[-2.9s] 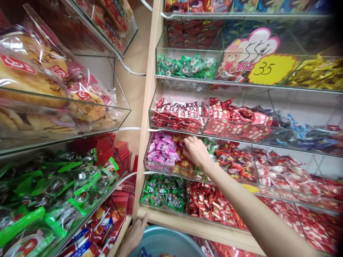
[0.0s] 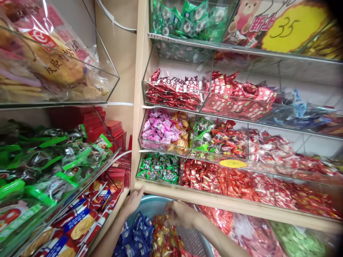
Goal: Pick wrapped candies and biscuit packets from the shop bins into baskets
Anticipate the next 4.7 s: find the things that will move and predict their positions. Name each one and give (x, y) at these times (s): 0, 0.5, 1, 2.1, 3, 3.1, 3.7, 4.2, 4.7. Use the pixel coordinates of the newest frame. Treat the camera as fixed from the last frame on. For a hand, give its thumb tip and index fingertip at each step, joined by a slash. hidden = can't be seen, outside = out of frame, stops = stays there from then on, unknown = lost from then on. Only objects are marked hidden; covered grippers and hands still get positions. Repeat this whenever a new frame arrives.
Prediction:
light blue plastic basket: (163, 232) (164, 223) (164, 226) (163, 227) (162, 222) (163, 221) stops
gold and red wrapped candy: hidden (183, 134) hidden (176, 199) hidden hidden hidden hidden hidden
right hand: (167, 226)/(166, 212) (186, 142)/(179, 139) unknown

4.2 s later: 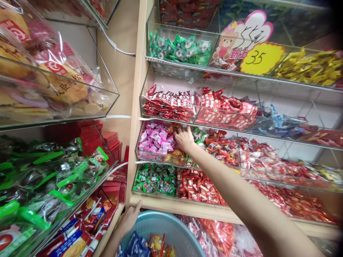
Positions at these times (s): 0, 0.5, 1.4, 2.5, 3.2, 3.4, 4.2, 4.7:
light blue plastic basket: (160, 238) (161, 237) (162, 242) (160, 250) (158, 239) (156, 237) (158, 230) (157, 227)
gold and red wrapped candies: hidden (176, 130) (174, 133) (170, 234) hidden hidden hidden hidden
right hand: (175, 144)/(176, 134) (178, 135)/(175, 134) (180, 134)/(177, 132) (170, 230)/(173, 234) (164, 232)/(164, 219) (165, 223)/(163, 211) (176, 134)/(176, 138) (179, 129)/(178, 129)

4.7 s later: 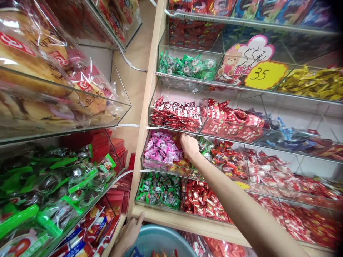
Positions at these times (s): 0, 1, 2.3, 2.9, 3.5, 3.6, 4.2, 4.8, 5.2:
right hand: (185, 139)/(183, 138) (169, 137)/(163, 128) (182, 152)/(180, 152) unknown

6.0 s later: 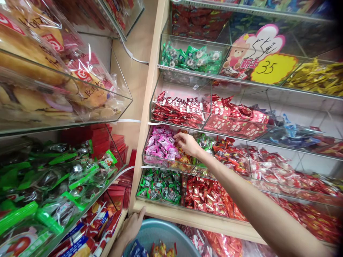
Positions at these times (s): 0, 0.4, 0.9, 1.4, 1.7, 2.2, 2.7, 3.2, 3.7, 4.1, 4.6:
light blue plastic basket: (161, 241) (160, 241) (161, 242) (161, 244) outside outside (161, 250) (160, 244) (161, 245) stops
pink wrapped candy: hidden hidden hidden (162, 206) outside (151, 248) (156, 227) (162, 140) (160, 141) hidden hidden
right hand: (180, 141)/(173, 139) (178, 142)/(169, 137) (184, 146)/(183, 143) (179, 146)/(178, 146) (179, 168)/(174, 166) outside (161, 229)/(161, 224) (162, 137)/(165, 138) (160, 138)/(163, 138) (182, 148)/(184, 148) (183, 165)/(185, 155)

